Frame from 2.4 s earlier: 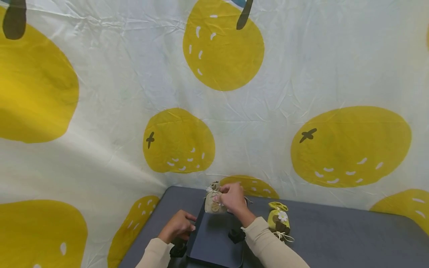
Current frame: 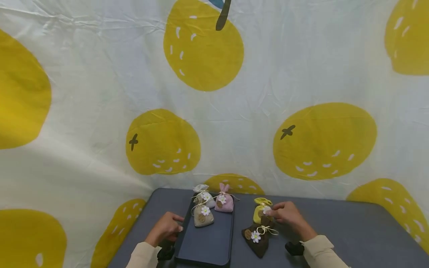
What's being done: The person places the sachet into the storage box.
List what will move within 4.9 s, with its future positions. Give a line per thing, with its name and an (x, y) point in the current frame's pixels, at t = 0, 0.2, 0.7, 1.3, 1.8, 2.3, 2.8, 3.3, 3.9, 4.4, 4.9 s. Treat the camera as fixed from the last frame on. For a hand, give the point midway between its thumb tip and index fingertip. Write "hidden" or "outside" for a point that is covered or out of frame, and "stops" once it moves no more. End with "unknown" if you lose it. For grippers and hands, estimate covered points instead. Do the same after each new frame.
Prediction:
yellow sachet: (262, 212) (261, 212) (261, 213) (265, 206) (261, 199) (253, 195) (243, 195) (234, 193) (227, 193) (224, 195) (223, 198)
right hand: (274, 212) (271, 215) (274, 215) (278, 208) (274, 200) (265, 197) (255, 196) (246, 194) (239, 194) (235, 196) (234, 198)

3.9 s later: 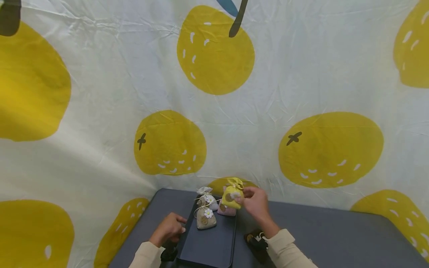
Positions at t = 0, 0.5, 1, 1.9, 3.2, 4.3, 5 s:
yellow sachet: (232, 195) (229, 197) (227, 200) (226, 206) (225, 210) (224, 218) (224, 218)
right hand: (243, 197) (239, 199) (238, 201) (236, 207) (234, 213) (273, 215) (275, 243)

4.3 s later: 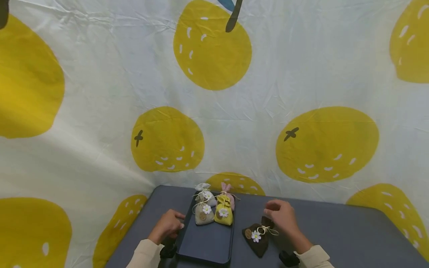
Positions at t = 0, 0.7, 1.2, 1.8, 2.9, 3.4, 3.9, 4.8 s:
dark brown sachet: (258, 237) (258, 237) (253, 230) (254, 218) (231, 192) (219, 191) (205, 193) (201, 201)
right hand: (271, 210) (273, 237) (260, 237) (259, 227) (238, 204) (227, 202) (217, 203) (212, 206)

